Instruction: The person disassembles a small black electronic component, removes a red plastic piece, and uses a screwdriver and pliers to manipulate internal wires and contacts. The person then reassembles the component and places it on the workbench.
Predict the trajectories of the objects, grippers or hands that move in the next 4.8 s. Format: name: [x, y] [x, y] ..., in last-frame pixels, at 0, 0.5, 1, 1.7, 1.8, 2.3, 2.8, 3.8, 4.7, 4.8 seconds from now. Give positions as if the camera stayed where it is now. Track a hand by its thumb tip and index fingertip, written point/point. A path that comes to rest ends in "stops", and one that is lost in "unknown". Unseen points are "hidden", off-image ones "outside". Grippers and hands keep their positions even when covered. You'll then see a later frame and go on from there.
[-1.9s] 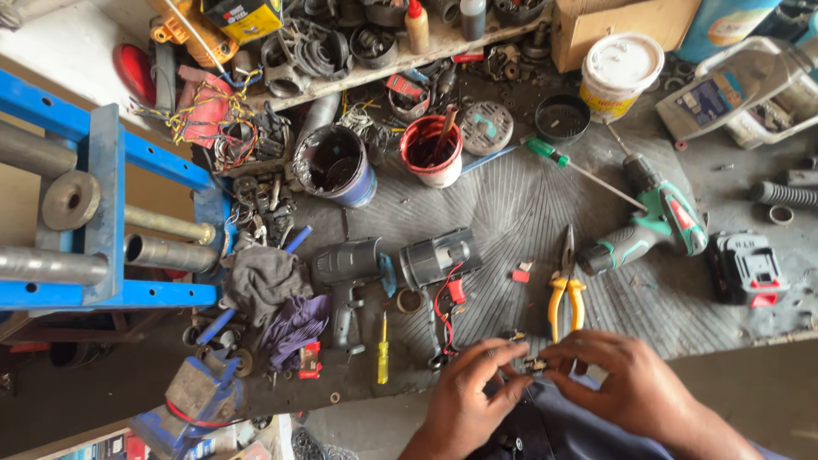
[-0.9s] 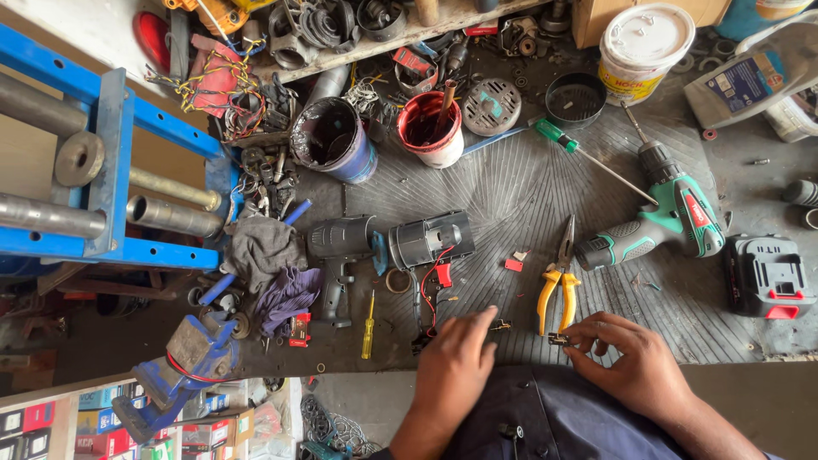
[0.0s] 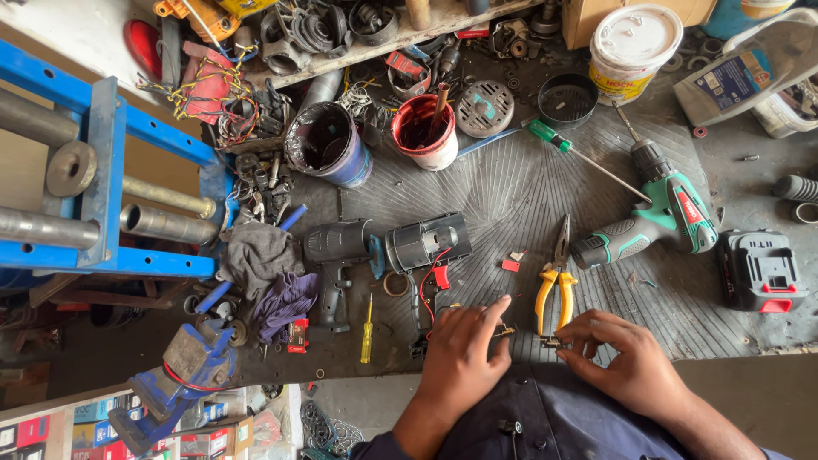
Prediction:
small black switch half with metal contacts: [551, 342] [553, 366] [547, 355] [528, 342] [525, 341] [513, 332] stops
small black switch body with brass contacts: [504, 331] [516, 365] [520, 363] [520, 365] [521, 367] [528, 367] [537, 370] [537, 379] [534, 388] [534, 388]
left hand: [502, 341]/[504, 297] [519, 377]/[512, 331] [520, 378]/[513, 333] [523, 378]/[507, 326] [523, 379]/[504, 328] [529, 381]/[507, 330] [528, 390]/[518, 348] [524, 391]/[521, 378] [519, 396]/[513, 394] [521, 399]/[514, 396]
right hand: [564, 359]/[560, 337] [574, 383]/[565, 359] [564, 372]/[558, 348] [531, 345]/[521, 325] [526, 345]/[513, 322] [572, 392]/[536, 346] [557, 387]/[542, 358] [560, 385]/[551, 372] [554, 396]/[549, 387] [555, 397]/[551, 390]

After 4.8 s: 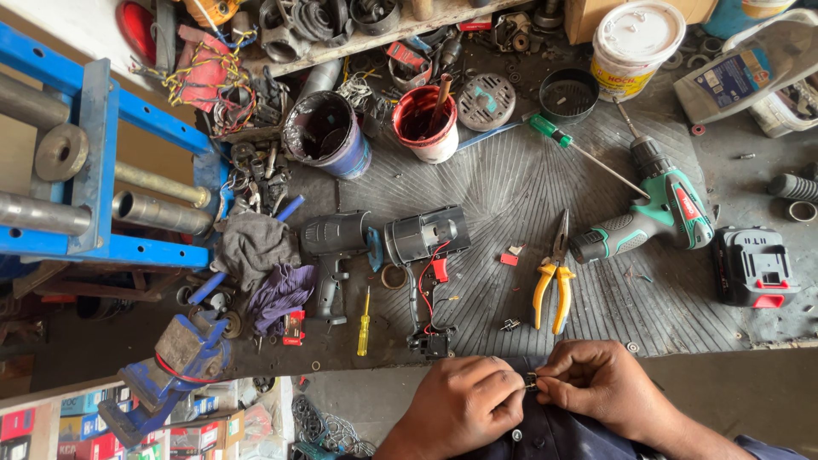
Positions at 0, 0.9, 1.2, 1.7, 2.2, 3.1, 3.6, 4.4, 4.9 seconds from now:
small black switch body with brass contacts: [530, 379] [530, 388] [521, 401] [467, 425] [432, 459] [450, 454] [492, 418] [534, 388] [549, 387]
left hand: [519, 390]/[512, 387] [511, 396]/[505, 392] [499, 411]/[493, 403] [443, 431]/[436, 425] outside outside [486, 436]/[474, 410] [524, 400]/[513, 389] [510, 374]/[516, 363]
right hand: [550, 389]/[546, 382] [551, 410]/[537, 382] [537, 425]/[536, 400] [483, 449]/[487, 428] outside outside/[465, 454] [510, 439]/[510, 416] [546, 409]/[547, 390] [563, 401]/[553, 376]

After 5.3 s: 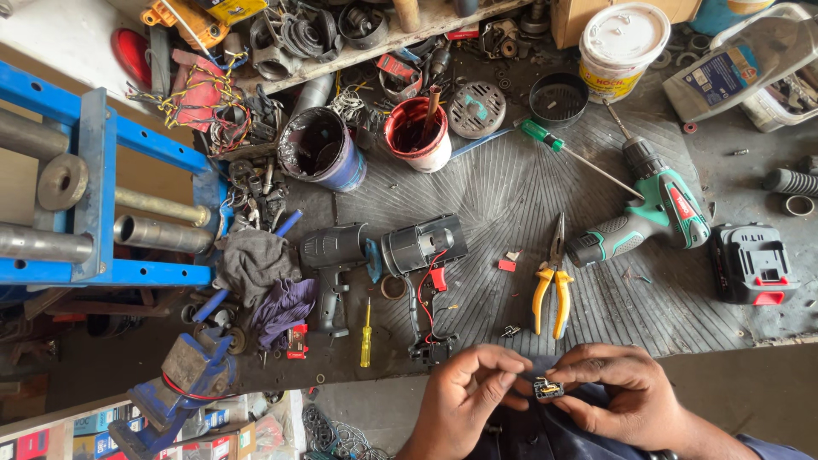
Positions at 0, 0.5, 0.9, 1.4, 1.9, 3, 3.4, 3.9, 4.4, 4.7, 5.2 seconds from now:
small black switch body with brass contacts: [548, 388] [540, 379] [537, 375] [537, 378] [537, 376] [534, 375] [534, 376] [533, 372] [538, 376] stops
left hand: [511, 375]/[517, 374] [520, 384]/[519, 377] [521, 382]/[518, 376] [517, 385]/[518, 379] [516, 381]/[512, 370] [515, 375]/[511, 370] [516, 376]/[511, 371] [516, 372]/[512, 367] [518, 381]/[509, 373] [518, 389]/[513, 377] [523, 393]/[517, 381]
right hand: [563, 405]/[551, 376] [560, 396]/[545, 370] [556, 401]/[540, 366] [554, 400]/[541, 371] [552, 399]/[541, 368] [549, 396]/[535, 360] [549, 395]/[535, 361] [548, 391]/[536, 365] [551, 396]/[538, 370] [554, 389]/[542, 371] [558, 394]/[545, 375]

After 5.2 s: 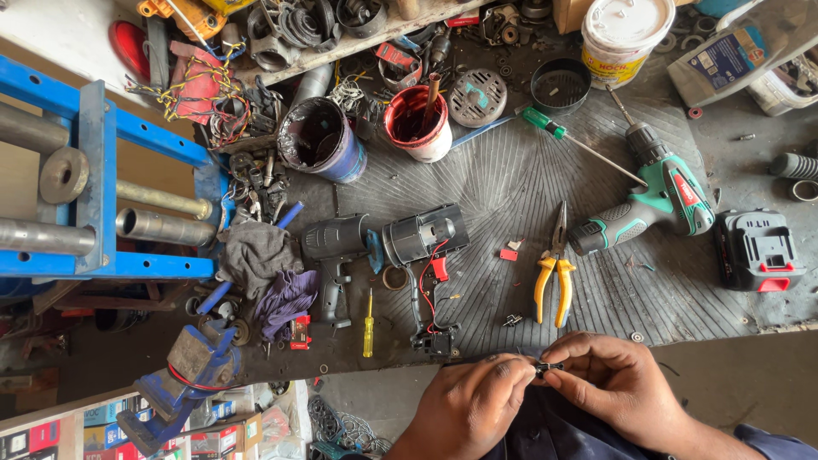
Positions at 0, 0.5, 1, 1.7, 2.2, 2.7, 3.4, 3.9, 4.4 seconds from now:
small black switch body with brass contacts: [544, 367] [542, 365] [544, 373] [538, 374] [537, 374] [548, 379] [533, 396] [500, 380] [562, 361]
left hand: [526, 379]/[520, 368] [526, 377]/[523, 363] [540, 386]/[532, 360] [537, 390]/[523, 374] [534, 383]/[524, 375] [531, 386]/[525, 375] [514, 411]/[513, 391] [485, 381]/[488, 378] [533, 320]/[528, 301]
right hand: [561, 380]/[548, 362] [557, 377]/[544, 361] [562, 387]/[555, 372] [555, 394]/[551, 375] [553, 389]/[546, 372] [560, 403]/[549, 369] [541, 423]/[535, 378] [521, 387]/[505, 370] [587, 367]/[567, 370]

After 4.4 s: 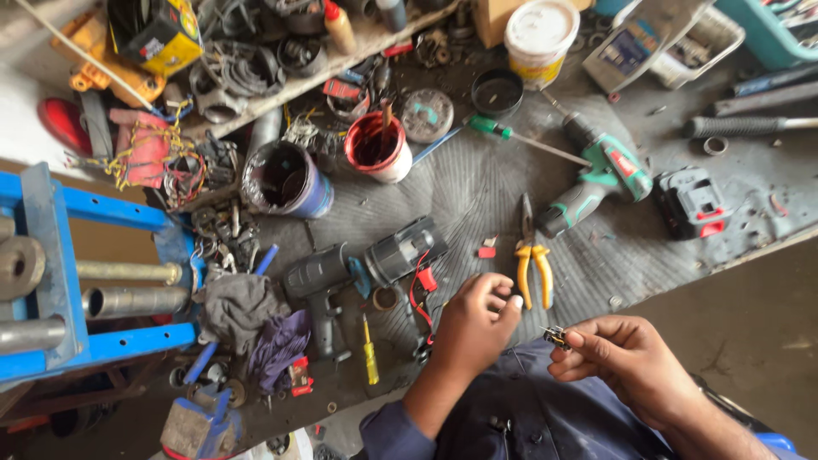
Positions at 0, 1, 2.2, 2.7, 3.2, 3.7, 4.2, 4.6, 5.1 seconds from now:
small black switch body with brass contacts: [556, 337] [588, 262] [579, 262] stops
yellow-handled needle-nose pliers: [532, 250] [522, 303] [541, 305] [540, 303] [541, 311] stops
left hand: [523, 305]/[514, 289] [540, 314]/[524, 291] [551, 318]/[529, 296] [551, 315]/[527, 298] [553, 324]/[530, 305] [552, 328]/[530, 308] [552, 330]/[525, 305] [553, 322]/[525, 306] [551, 325]/[523, 300]
right hand: [579, 336]/[562, 344] [608, 262]/[595, 268] [595, 272]/[588, 265] [593, 269]/[585, 266] [593, 276]/[585, 268] [591, 269]/[582, 271] [594, 274]/[587, 271] stops

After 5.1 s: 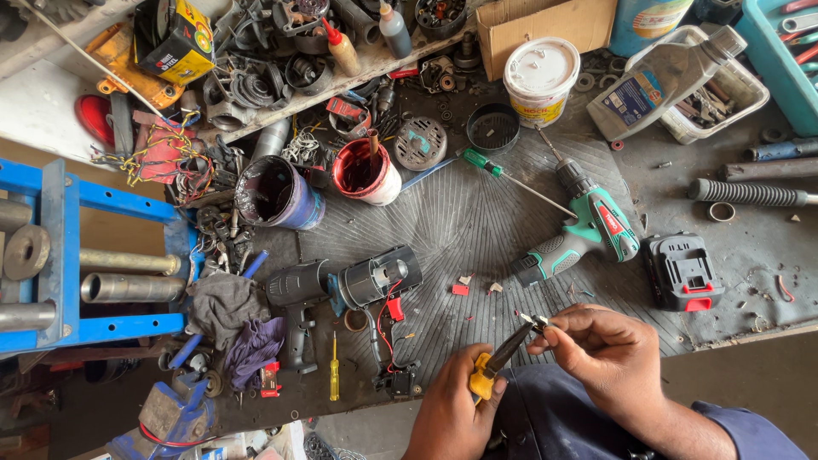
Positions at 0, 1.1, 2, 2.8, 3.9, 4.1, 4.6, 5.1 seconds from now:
small black switch body with brass contacts: [536, 322] [533, 322] [568, 388] [542, 339] [544, 343] [540, 346] stops
yellow-handled needle-nose pliers: [491, 367] [490, 368] [492, 396] [493, 375] [492, 377] [491, 376] [489, 384] [491, 387]
left hand: [504, 382]/[483, 349] [501, 381]/[486, 348] [485, 382]/[471, 349] [500, 390]/[488, 352] [503, 388]/[487, 345] [501, 387]/[485, 340] [503, 393]/[490, 368] [502, 397]/[491, 371]
right hand: [552, 338]/[546, 328] [549, 338]/[545, 331] [574, 388]/[567, 374] [554, 349]/[546, 340] [558, 353]/[552, 346] [552, 354]/[549, 347] [551, 363]/[547, 353] [551, 362]/[545, 354]

